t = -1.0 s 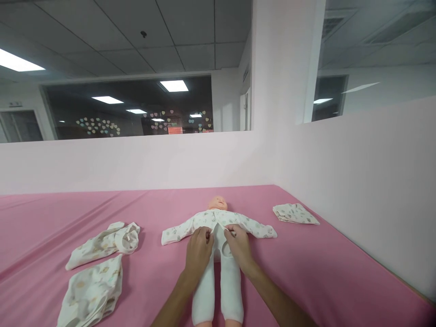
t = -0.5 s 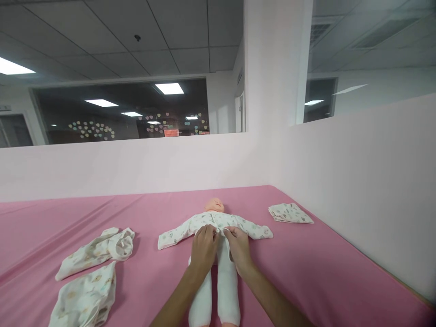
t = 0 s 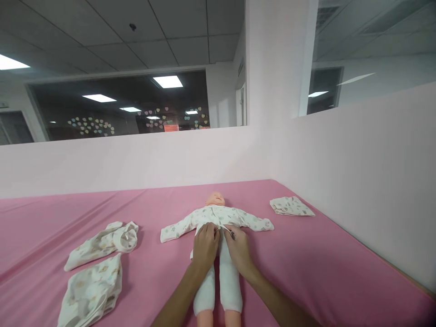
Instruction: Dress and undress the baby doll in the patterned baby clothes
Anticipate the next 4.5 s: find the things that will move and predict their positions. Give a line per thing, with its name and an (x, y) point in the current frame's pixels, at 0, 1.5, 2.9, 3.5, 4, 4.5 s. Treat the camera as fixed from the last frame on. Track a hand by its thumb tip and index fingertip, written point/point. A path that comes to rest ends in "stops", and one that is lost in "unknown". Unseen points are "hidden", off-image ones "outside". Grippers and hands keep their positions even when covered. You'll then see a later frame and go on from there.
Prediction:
left hand: (214, 229)/(216, 234) (216, 229)/(217, 233) (217, 232)/(218, 236) (216, 230)/(220, 233) (217, 225)/(218, 230) (214, 228)/(216, 223)
right hand: (226, 228)/(220, 227) (224, 228)/(218, 227) (221, 234)/(215, 231) stops

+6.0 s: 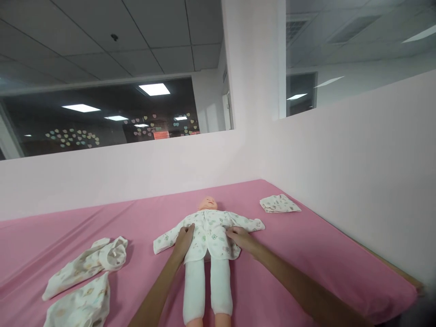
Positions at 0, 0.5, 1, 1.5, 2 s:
green-patterned baby pants: (279, 203) (279, 203) (265, 193) (238, 234) (228, 267)
green-patterned baby shirt: (209, 232) (211, 218) (210, 218) (202, 219) (202, 219)
left hand: (194, 222)/(192, 229) (197, 212)/(196, 218) (194, 214)/(195, 215) (235, 223)/(237, 219) (208, 250)/(226, 245)

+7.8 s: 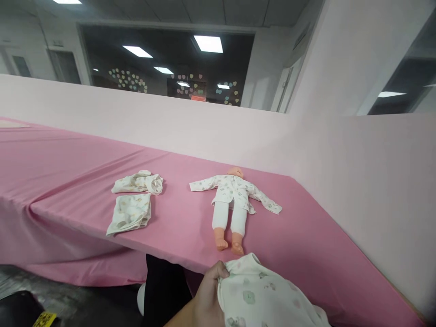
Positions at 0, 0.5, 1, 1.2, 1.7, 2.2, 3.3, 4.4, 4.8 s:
green-patterned baby pants: (262, 298) (268, 290) (219, 278) (213, 277) (210, 275) (215, 258) (219, 261) (225, 256) (221, 249)
left hand: (234, 275)/(257, 275) (260, 313)/(274, 298) (217, 245)/(222, 250) (208, 243)/(208, 239) (204, 247)/(206, 245) (210, 229)/(216, 227) (216, 226)/(223, 225) (226, 233)/(228, 225) (219, 234)/(217, 242)

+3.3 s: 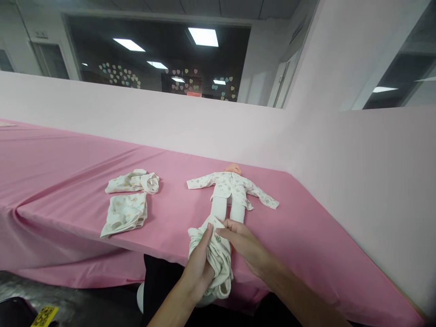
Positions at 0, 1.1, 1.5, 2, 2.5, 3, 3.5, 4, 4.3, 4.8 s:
green-patterned baby pants: (218, 259) (224, 254) (220, 247) (220, 248) (222, 244) (224, 233) (224, 229) (223, 238) (256, 236) (242, 237)
left hand: (214, 224)/(221, 222) (225, 230)/(227, 223) (218, 231)/(216, 239) (217, 224)/(215, 235) (212, 224)/(210, 229) (211, 227)/(211, 224) (212, 223)/(207, 218) (208, 219)/(202, 219) (210, 216)/(202, 216) (214, 230)/(209, 232)
right hand: (216, 230)/(219, 235) (226, 219)/(232, 221) (227, 209)/(225, 212) (224, 210)/(222, 206) (222, 211)/(221, 209) (225, 198)/(225, 197) (223, 267)/(231, 254) (242, 252)/(239, 259) (282, 220)/(278, 221) (253, 245)/(256, 239)

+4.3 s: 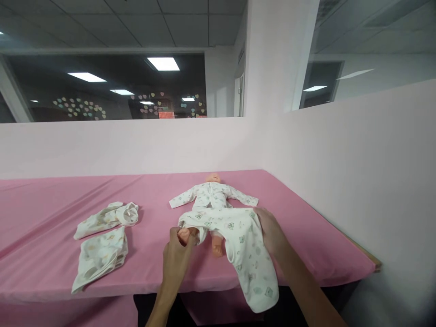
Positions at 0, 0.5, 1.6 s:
green-patterned baby pants: (235, 236) (225, 241) (231, 245)
left hand: (191, 230)/(185, 232) (196, 243)/(193, 246) (217, 208)/(218, 206)
right hand: (253, 215)/(251, 216) (237, 246)/(239, 240) (218, 217)/(222, 215)

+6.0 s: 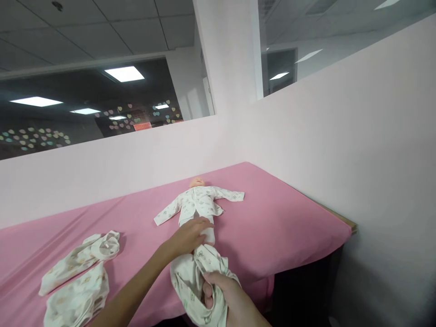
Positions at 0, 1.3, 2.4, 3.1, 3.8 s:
green-patterned baby pants: (201, 277) (210, 256) (207, 252) (199, 252) (201, 237)
left hand: (205, 233)/(213, 230) (209, 236)/(215, 241) (207, 243)/(209, 244) (184, 255)/(182, 252) (181, 224)/(181, 224)
right hand: (208, 268)/(210, 288) (219, 225)/(219, 229) (212, 234)/(220, 238) (221, 225)/(220, 230) (198, 218)/(199, 217)

